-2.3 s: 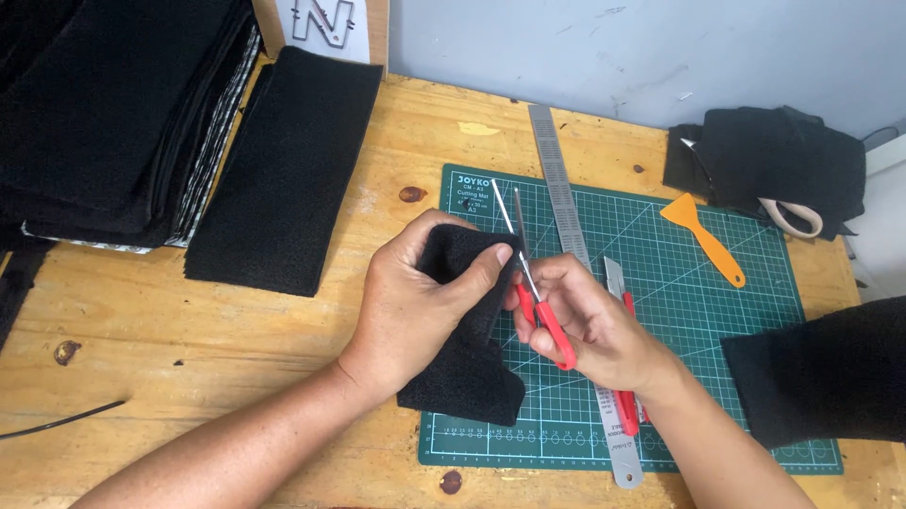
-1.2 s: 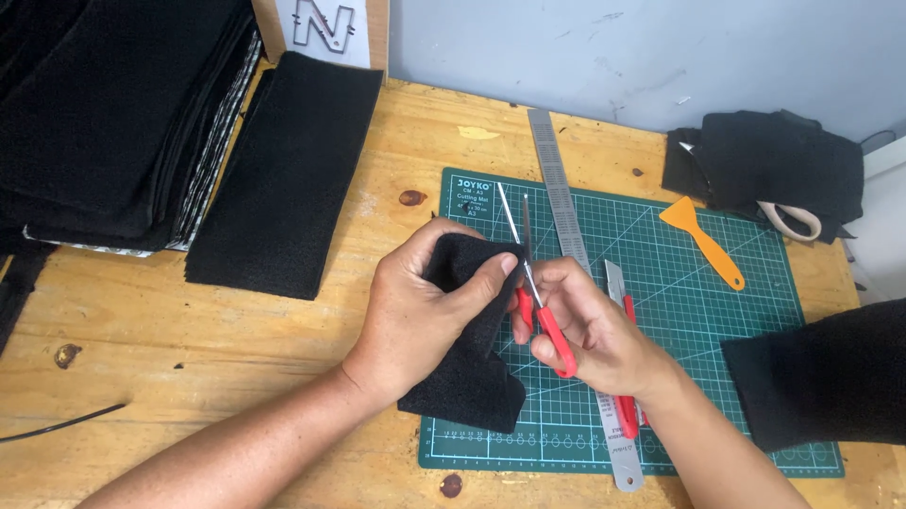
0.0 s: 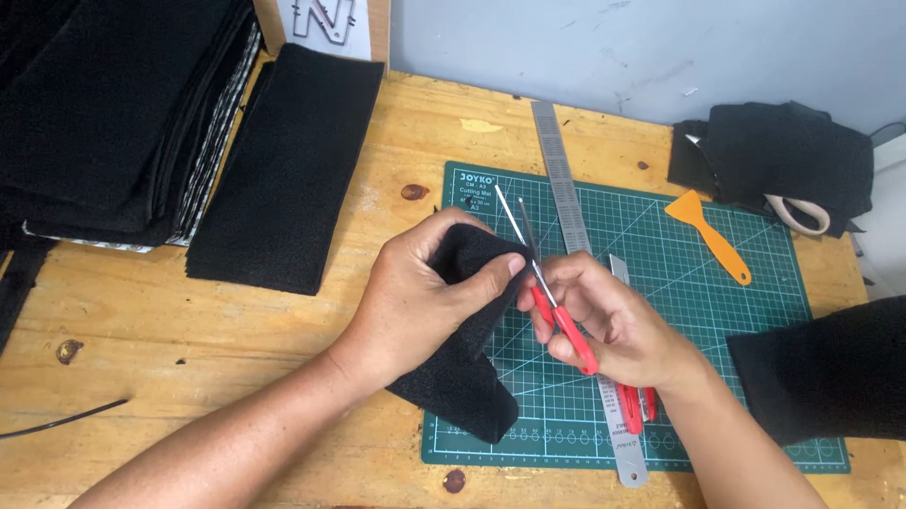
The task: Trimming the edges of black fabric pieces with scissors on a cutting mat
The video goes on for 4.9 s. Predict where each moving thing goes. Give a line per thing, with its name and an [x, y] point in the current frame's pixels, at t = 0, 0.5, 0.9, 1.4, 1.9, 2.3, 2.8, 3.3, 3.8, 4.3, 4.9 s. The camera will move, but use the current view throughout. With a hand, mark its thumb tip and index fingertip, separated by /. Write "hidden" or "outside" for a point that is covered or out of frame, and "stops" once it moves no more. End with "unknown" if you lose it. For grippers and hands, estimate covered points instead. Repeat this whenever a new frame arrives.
right hand: [555, 347]/[540, 297] [557, 351]/[545, 297] [562, 357]/[547, 296] [562, 356]/[547, 294] [561, 359]/[550, 298] [562, 359]/[550, 299] [560, 355]/[546, 298] [570, 358]/[550, 297] [561, 358]/[548, 296] [559, 358]/[547, 295] [566, 362]/[544, 293]

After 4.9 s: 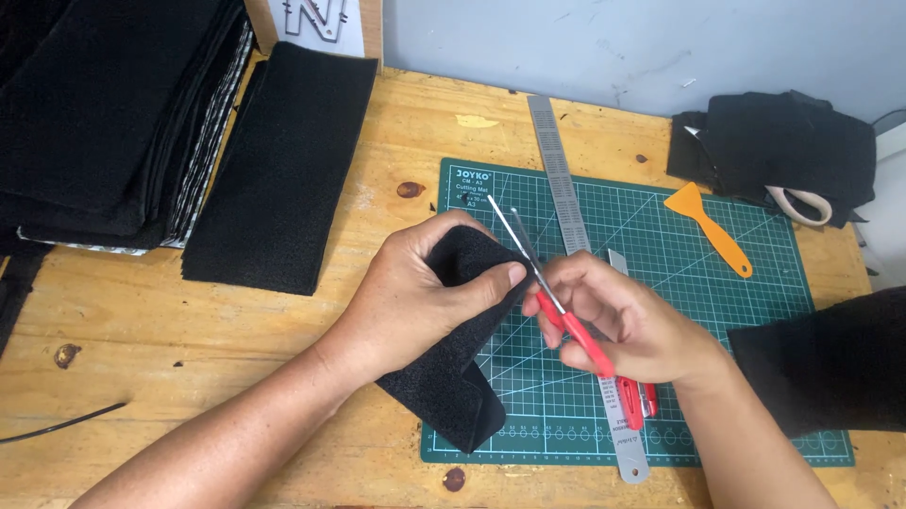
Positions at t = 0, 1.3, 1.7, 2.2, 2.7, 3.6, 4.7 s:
red-handled scissors: [548, 290] [540, 289] [582, 232] [600, 254] [582, 250] [567, 280] [561, 277]
black fabric strip: [449, 339] [449, 341] [458, 320] [467, 312] [476, 306] [447, 310] [434, 327]
left hand: [518, 268]/[499, 269] [517, 268]/[497, 269] [504, 241]/[490, 241] [492, 229]/[498, 216] [486, 230]/[494, 219] [467, 218]/[451, 254] [485, 234]/[482, 247]
right hand: [564, 359]/[541, 290] [552, 357]/[541, 292] [570, 280]/[571, 240] [590, 316]/[570, 250] [561, 310]/[546, 226] [563, 347]/[538, 270] [558, 339]/[526, 265]

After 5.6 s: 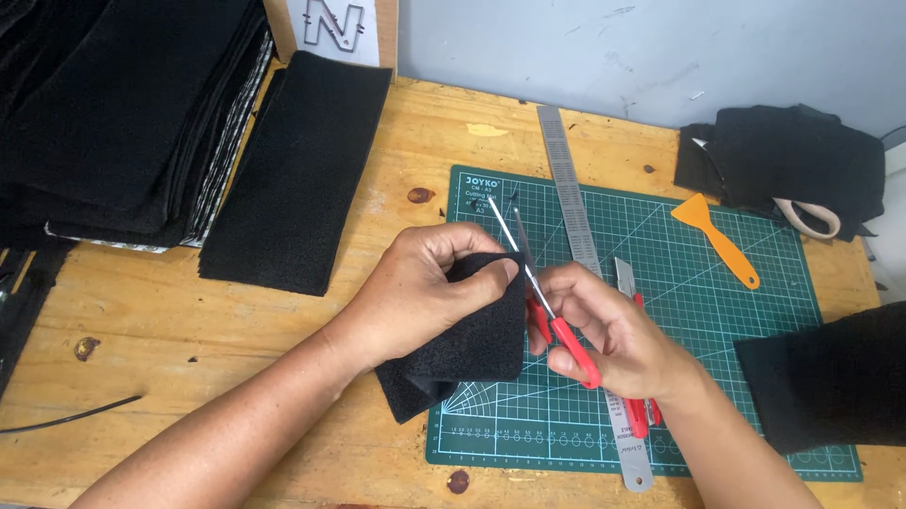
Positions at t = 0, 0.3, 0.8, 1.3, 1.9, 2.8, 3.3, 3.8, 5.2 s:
left hand: [512, 265]/[506, 281] [512, 265]/[509, 282] [514, 268]/[511, 284] [513, 270]/[510, 286] [513, 270]/[511, 283] [514, 273]/[511, 289] [514, 274]/[512, 288] [512, 269]/[510, 285] [514, 286]/[513, 299]

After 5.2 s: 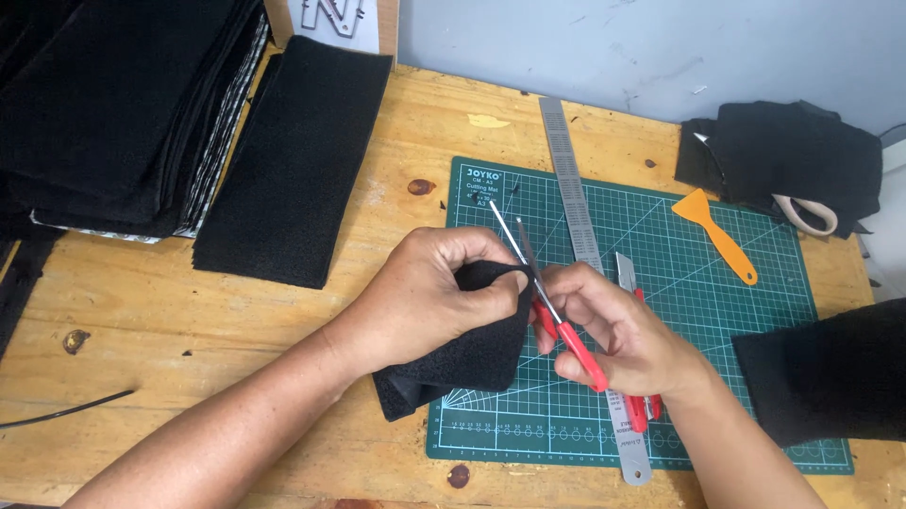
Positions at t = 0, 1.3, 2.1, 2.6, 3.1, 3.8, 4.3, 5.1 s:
red-handled scissors: [548, 301] [549, 307] [555, 298] [553, 293] [559, 291] [548, 290] [547, 292] [562, 268]
black fabric strip: [453, 353] [450, 359] [451, 356] [441, 344] [433, 345] [434, 349] [433, 349] [431, 341]
left hand: [517, 281]/[516, 294] [517, 293]/[521, 297] [522, 296]/[509, 300] [520, 269]/[519, 278] [519, 262]/[514, 275] [523, 270]/[520, 289] [521, 270]/[522, 288] [519, 256]/[515, 271]
right hand: [562, 368]/[538, 310] [570, 376]/[546, 319] [574, 363]/[557, 308] [567, 358]/[547, 301] [574, 356]/[548, 295] [560, 356]/[539, 298] [561, 354]/[542, 295] [560, 338]/[552, 284]

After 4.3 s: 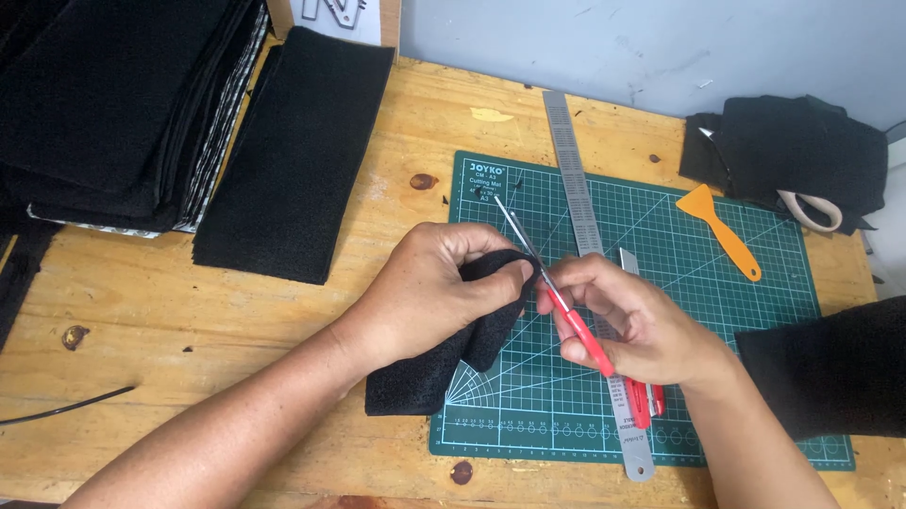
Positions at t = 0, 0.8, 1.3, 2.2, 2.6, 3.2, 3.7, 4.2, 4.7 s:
red-handled scissors: [552, 288] [567, 265] [586, 259] [608, 243] [585, 267] [620, 241] [555, 267] [573, 266] [561, 291]
black fabric strip: [437, 346] [435, 338] [441, 323] [465, 299] [468, 290] [498, 285] [472, 294] [452, 332] [433, 362]
left hand: [526, 267]/[527, 285] [525, 253]/[521, 268] [522, 236]/[525, 241] [498, 200]/[495, 184] [480, 186]/[477, 172] [485, 194]/[488, 181] [478, 187]/[488, 178] [509, 237]/[518, 228] [521, 263]/[527, 258]
right hand: [566, 351]/[547, 292] [565, 335]/[557, 281] [588, 321]/[565, 262] [587, 302]/[583, 243] [572, 331]/[561, 266] [599, 300]/[584, 234] [552, 326]/[533, 267] [574, 329]/[558, 268] [570, 352]/[552, 298]

